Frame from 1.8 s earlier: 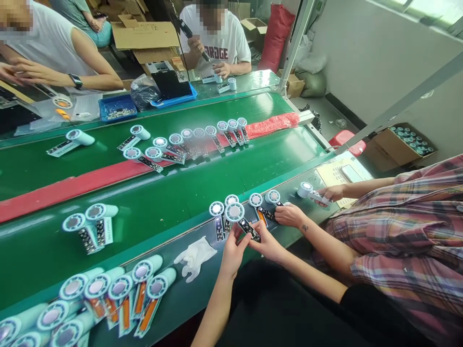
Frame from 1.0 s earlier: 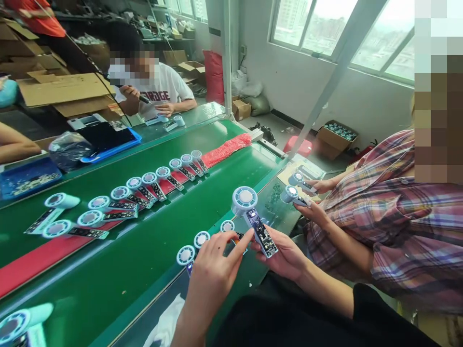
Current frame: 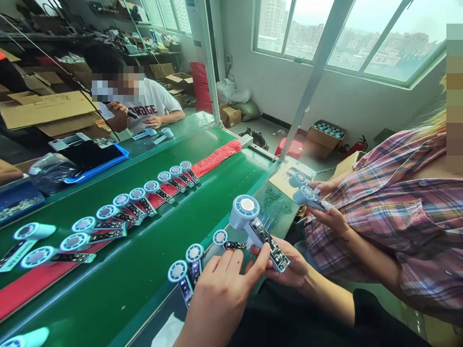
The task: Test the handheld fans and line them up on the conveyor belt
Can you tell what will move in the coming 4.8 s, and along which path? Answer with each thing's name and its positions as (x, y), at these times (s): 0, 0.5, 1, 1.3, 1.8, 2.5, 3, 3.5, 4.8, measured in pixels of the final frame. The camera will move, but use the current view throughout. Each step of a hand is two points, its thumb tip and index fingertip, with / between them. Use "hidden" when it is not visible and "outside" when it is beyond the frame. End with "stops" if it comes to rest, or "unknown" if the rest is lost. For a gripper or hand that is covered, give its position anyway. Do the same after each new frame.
light blue handheld fan with exposed circuit board: (257, 228) (259, 228) (257, 229) (253, 229) (254, 226) (243, 245) (221, 274) (229, 266) hidden
left hand: (245, 266)/(268, 245) (248, 267)/(269, 243) (229, 270)/(236, 261) (241, 266)/(259, 246) (213, 279)/(220, 276) (194, 317)/(201, 309) (182, 324)/(189, 322) (226, 306)/(230, 313) (230, 303)/(231, 315)
right hand: (270, 244)/(260, 244) (272, 244)/(261, 242) (267, 243)/(259, 241) (267, 243)/(257, 240) (264, 240)/(255, 236) (251, 252)/(248, 251) (233, 282)/(228, 277) (242, 260)/(238, 274) unknown

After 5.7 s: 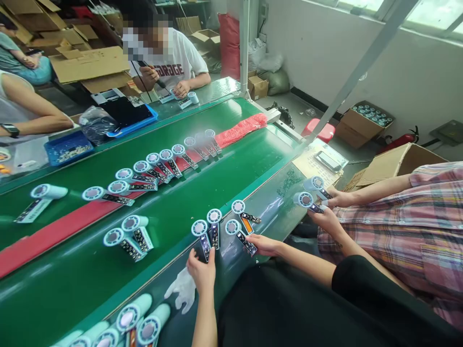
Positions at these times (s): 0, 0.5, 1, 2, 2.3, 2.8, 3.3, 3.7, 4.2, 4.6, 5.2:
light blue handheld fan with exposed circuit board: hidden (244, 237) (245, 235) (249, 233) (248, 234) (247, 227) (252, 237) stops
light blue handheld fan with exposed circuit board: (203, 238) (205, 237) (218, 234) (223, 230) stops
light blue handheld fan with exposed circuit board: (214, 227) (214, 227) (225, 221) (227, 213) stops
light blue handheld fan with exposed circuit board: (137, 230) (137, 230) (137, 230) (137, 230) (137, 230) (137, 230) (137, 230) (137, 230) (137, 230) (163, 211) (177, 213)
light blue handheld fan with exposed circuit board: (122, 243) (122, 243) (122, 243) (122, 243) (122, 243) (122, 243) (122, 243) (122, 243) (122, 243) (148, 220) (164, 220)
left hand: (212, 248)/(198, 248) (217, 251)/(209, 248) (229, 246)/(221, 243) (195, 251)/(200, 250) (181, 247)/(184, 249) (218, 228)/(216, 229) (268, 217)/(250, 191) (287, 200)/(272, 175) (273, 205)/(276, 187) (183, 221)/(170, 221) (188, 226)/(188, 224)

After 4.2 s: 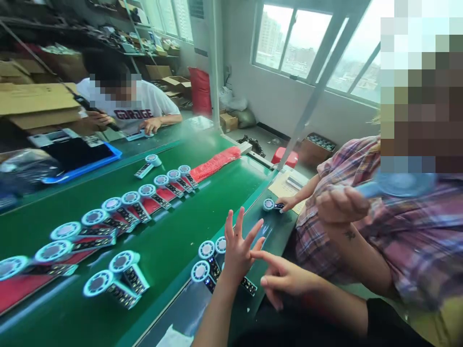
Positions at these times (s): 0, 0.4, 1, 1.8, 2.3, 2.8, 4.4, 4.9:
light blue handheld fan with exposed circuit board: (129, 269) (128, 272) (149, 271) (198, 290) (207, 297) (224, 277) (257, 246) (245, 257)
light blue handheld fan with exposed circuit board: (109, 288) (107, 290) (133, 284) (218, 274) (232, 263) (243, 252) (281, 233) (267, 239)
left hand: (259, 237)/(259, 220) (154, 278)/(137, 283) (163, 284)/(162, 282) (221, 312)/(200, 294) (218, 303)/(220, 284) (231, 287)/(219, 264) (250, 261)/(232, 244) (242, 270)/(225, 253)
right hand: (260, 271)/(245, 261) (244, 261)/(241, 264) (220, 284)/(218, 282) (236, 276)/(221, 275) (245, 265)/(234, 257) (253, 259)/(242, 250) (277, 248)/(271, 242) (266, 252)/(261, 245)

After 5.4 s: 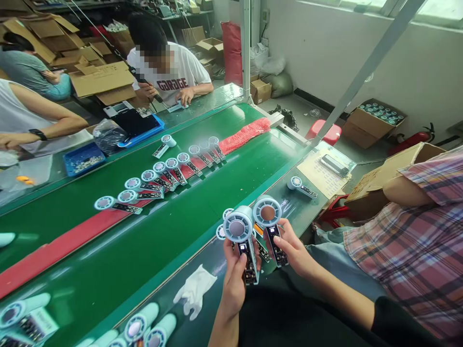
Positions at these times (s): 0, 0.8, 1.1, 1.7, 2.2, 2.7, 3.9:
light blue handheld fan with exposed circuit board: (242, 242) (236, 250) (235, 250) (230, 253) stops
light blue handheld fan with exposed circuit board: (271, 227) (264, 231) (260, 231) (254, 234) stops
left hand: (242, 252)/(232, 229) (239, 257)/(225, 236) (235, 259)/(223, 238) (230, 261)/(220, 241) (230, 260)/(218, 241) stops
right hand: (273, 236)/(269, 227) (265, 238)/(264, 232) (261, 240)/(261, 234) (254, 242)/(253, 236) (252, 242)/(253, 237) (252, 243)/(252, 237) (253, 244)/(251, 233)

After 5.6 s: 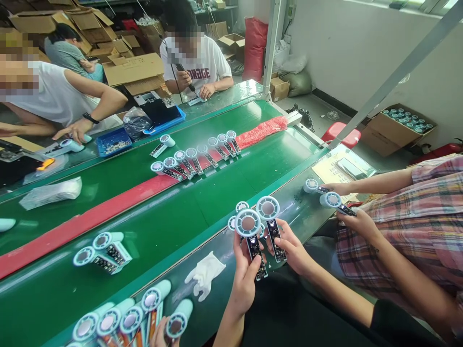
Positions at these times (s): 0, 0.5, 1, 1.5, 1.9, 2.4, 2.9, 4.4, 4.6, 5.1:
light blue handheld fan with exposed circuit board: (251, 239) (250, 239) (250, 239) (248, 242) (249, 244) (250, 242) (249, 243) (229, 253) stops
light blue handheld fan with exposed circuit board: (271, 225) (271, 225) (271, 224) (270, 225) (270, 226) (271, 226) (271, 227) (281, 219) stops
left hand: (254, 252)/(234, 230) (253, 251)/(233, 230) (253, 252)/(233, 231) (251, 255)/(233, 232) (252, 256)/(234, 233) (253, 255)/(233, 233) (255, 258)/(233, 233) (246, 258)/(236, 249) (255, 252)/(243, 243) unknown
right hand: (274, 238)/(270, 222) (273, 238)/(269, 223) (273, 237)/(268, 223) (273, 239)/(268, 224) (274, 240)/(268, 226) (272, 241)/(268, 225) (275, 243)/(269, 226) (278, 238)/(276, 232) (273, 250)/(273, 240) (277, 248)/(276, 243)

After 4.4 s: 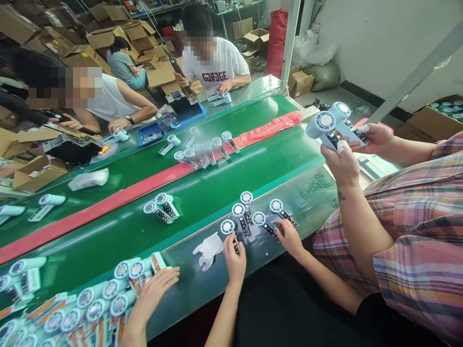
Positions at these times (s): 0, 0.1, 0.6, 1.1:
light blue handheld fan with exposed circuit board: (265, 226) (265, 225) (269, 224) (294, 249)
right hand: (276, 229)/(275, 224) (271, 239)/(272, 230) (275, 239)/(275, 234) (293, 261)/(293, 258)

